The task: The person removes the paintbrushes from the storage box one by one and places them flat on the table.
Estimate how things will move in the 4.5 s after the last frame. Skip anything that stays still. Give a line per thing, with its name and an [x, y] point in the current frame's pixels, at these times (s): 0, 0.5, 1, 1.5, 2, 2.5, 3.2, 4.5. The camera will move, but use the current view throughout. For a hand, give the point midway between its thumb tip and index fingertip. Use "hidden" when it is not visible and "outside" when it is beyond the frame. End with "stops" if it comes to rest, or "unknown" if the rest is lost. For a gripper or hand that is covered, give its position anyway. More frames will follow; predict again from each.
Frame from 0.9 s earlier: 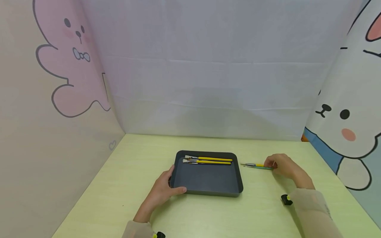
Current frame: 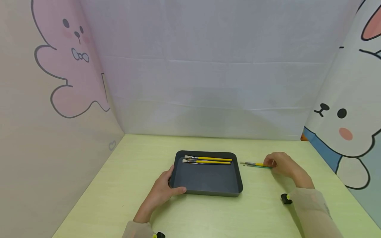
thin teal paintbrush: [264, 167] [274, 170] stops
right hand: [269, 168] [261, 164] [253, 163] [239, 163] [222, 162] [214, 162] [208, 166] [209, 169]

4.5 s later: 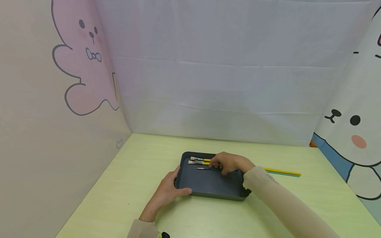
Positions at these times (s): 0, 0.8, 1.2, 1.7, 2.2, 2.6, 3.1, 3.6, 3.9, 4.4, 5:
thin black paintbrush: [217, 169] [217, 170] [217, 170] [219, 165] [228, 163] [241, 163] [255, 167] [265, 170] [270, 170] [273, 172] [274, 174]
right hand: [215, 171] [217, 169] [217, 169] [218, 165] [229, 163] [240, 163] [252, 167] [263, 171] [267, 171] [271, 173] [272, 175]

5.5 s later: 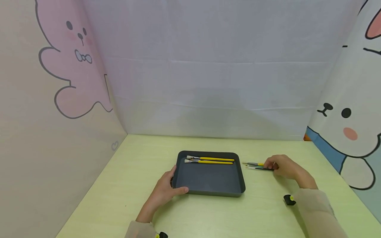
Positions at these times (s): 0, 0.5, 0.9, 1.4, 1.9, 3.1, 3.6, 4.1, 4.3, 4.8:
right hand: [269, 170] [270, 170] [270, 170] [270, 169] [261, 164] [243, 157] [227, 155] [212, 156] [209, 158] [206, 162]

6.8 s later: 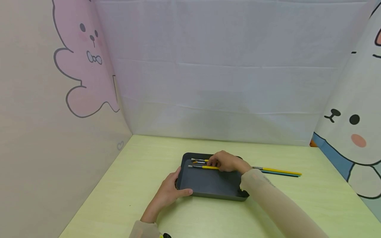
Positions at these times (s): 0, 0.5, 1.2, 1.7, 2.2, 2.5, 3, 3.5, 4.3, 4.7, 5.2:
yellow flat paintbrush: [213, 168] [215, 163] [231, 160] [243, 162] [258, 165] [263, 168] [269, 168] [273, 170] [276, 173] stops
right hand: [213, 167] [217, 162] [231, 161] [243, 163] [255, 167] [261, 170] [267, 169] [272, 172] [277, 175] stops

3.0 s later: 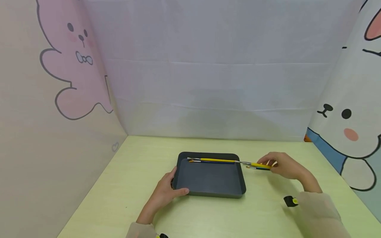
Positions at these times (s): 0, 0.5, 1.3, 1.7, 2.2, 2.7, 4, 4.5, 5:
yellow flat paintbrush: [263, 166] [268, 168] [271, 171] stops
right hand: [263, 166] [267, 168] [272, 172] [272, 172] [272, 171] [269, 168] [251, 164] [236, 159] [220, 158]

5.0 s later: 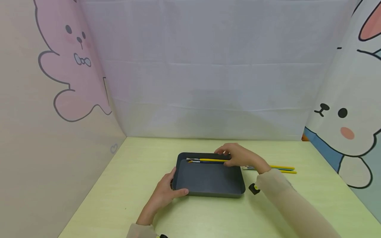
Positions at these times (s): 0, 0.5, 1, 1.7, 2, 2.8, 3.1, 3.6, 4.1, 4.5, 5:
dark blue paintbrush with orange bristles: [211, 163] [211, 163] [211, 163] [207, 162] [209, 164] [210, 166] [211, 167] [211, 168] [211, 164] [222, 161] [238, 160]
right hand: [219, 159] [210, 161] [208, 163] [208, 165] [208, 166] [209, 168] [211, 167] [211, 166] [212, 162] [222, 160] [238, 160]

